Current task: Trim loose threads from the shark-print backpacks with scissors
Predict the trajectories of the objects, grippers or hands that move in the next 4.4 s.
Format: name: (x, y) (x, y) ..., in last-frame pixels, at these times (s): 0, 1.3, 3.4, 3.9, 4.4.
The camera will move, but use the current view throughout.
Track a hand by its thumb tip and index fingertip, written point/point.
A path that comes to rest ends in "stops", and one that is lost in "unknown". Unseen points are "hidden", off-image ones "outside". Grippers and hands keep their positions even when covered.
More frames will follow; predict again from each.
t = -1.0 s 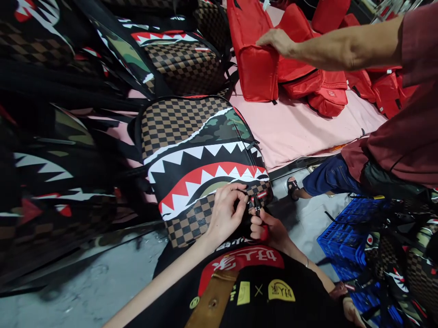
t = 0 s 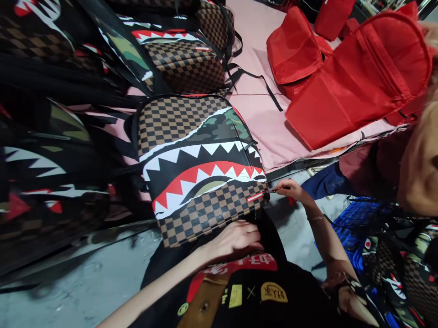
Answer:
checkered shark-print backpack: (200, 167) (199, 167) (194, 172) (214, 164) (216, 178)
left hand: (262, 246)/(255, 244) (261, 238)/(257, 238) (187, 214)/(181, 196) (219, 225)/(170, 193) unknown

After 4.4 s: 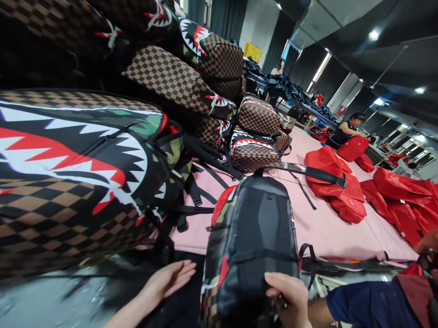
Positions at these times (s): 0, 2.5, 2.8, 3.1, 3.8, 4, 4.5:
checkered shark-print backpack: (255, 248) (257, 242) (259, 239) (258, 238) (254, 239) stops
red-handled thread scissors: hidden (274, 300) (264, 276) (254, 261) (241, 234) (237, 229) (241, 231)
right hand: (274, 292)/(265, 283) (265, 294)/(259, 292) (252, 277)/(241, 281) (241, 262)/(237, 266) (244, 237)/(245, 233) (238, 231)/(240, 230) (243, 231)/(243, 230)

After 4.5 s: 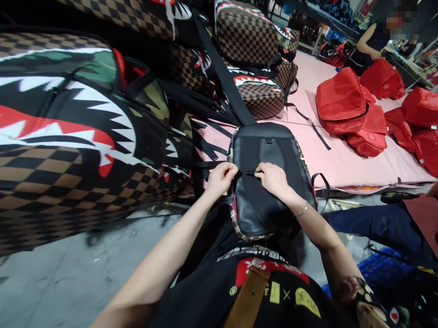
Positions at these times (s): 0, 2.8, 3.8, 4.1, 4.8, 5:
red-handled thread scissors: (257, 173) (327, 219) (264, 194) (267, 202) (262, 213) (263, 210)
left hand: (236, 171)/(236, 175) (253, 149)/(263, 140) (247, 214)/(245, 207) (243, 208)/(241, 211) (232, 205)/(236, 208) (237, 212)/(235, 203)
right hand: (258, 173)/(258, 173) (321, 215)/(319, 219) (252, 200)/(253, 199) (266, 207)/(264, 202) (262, 216)/(264, 216) (261, 214)/(263, 213)

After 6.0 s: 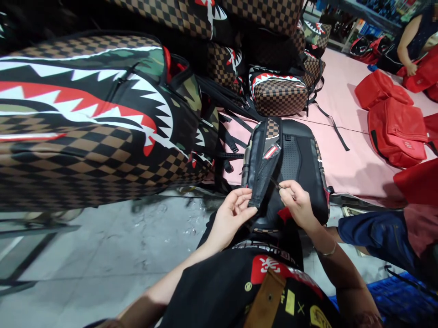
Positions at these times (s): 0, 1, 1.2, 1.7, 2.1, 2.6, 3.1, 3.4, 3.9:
checkered shark-print backpack: (285, 174) (285, 172) (286, 173) (285, 173) (285, 172) (285, 173) (284, 178) (284, 178) (279, 181)
red-handled thread scissors: (280, 188) (275, 200) (274, 200) (270, 201) (276, 196) (274, 194) (276, 196) (292, 190) (288, 161)
left hand: (256, 207)/(251, 193) (250, 201)/(253, 193) (250, 203)/(253, 194) (252, 203)/(253, 195) (249, 200)/(252, 190) (251, 200)/(254, 191) (245, 204)/(248, 202) (249, 192)/(247, 194) (275, 165)/(268, 159)
right hand: (275, 193)/(276, 191) (273, 208)/(273, 200) (270, 208)/(269, 200) (266, 208)/(265, 203) (273, 202)/(275, 198) (271, 200)/(271, 195) (274, 200)/(276, 198) (287, 193)/(290, 193) (278, 162)/(283, 158)

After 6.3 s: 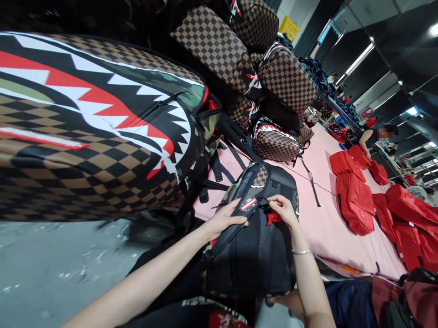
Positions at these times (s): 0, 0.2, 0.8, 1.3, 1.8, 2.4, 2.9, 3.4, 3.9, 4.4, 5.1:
red-handled thread scissors: (268, 204) (269, 199) (266, 192) (266, 190) (265, 191) (259, 194) (255, 198) (256, 201) (271, 190) stops
right hand: (269, 203)/(269, 202) (268, 203)/(271, 199) (265, 197)/(266, 194) (268, 197)/(269, 192) (266, 197)/(267, 192) (258, 202)/(260, 197) (252, 207)/(256, 201) (255, 208)/(258, 202) (268, 193)/(270, 188) (265, 196)/(266, 190) (265, 196)/(266, 191)

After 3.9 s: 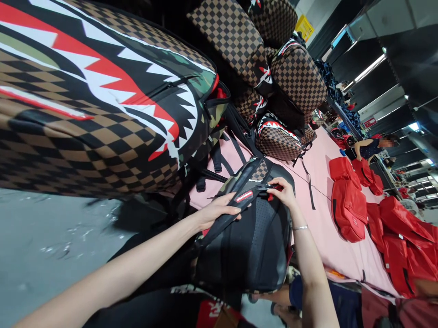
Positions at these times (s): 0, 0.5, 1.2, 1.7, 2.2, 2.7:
red-handled thread scissors: (270, 188) (267, 189) (267, 189) (263, 192) (254, 194) (252, 198)
right hand: (267, 190)/(269, 185) (263, 193)/(265, 188) (264, 193)/(265, 188) (259, 196)/(261, 191) (251, 200)/(254, 195) (248, 203)/(250, 199)

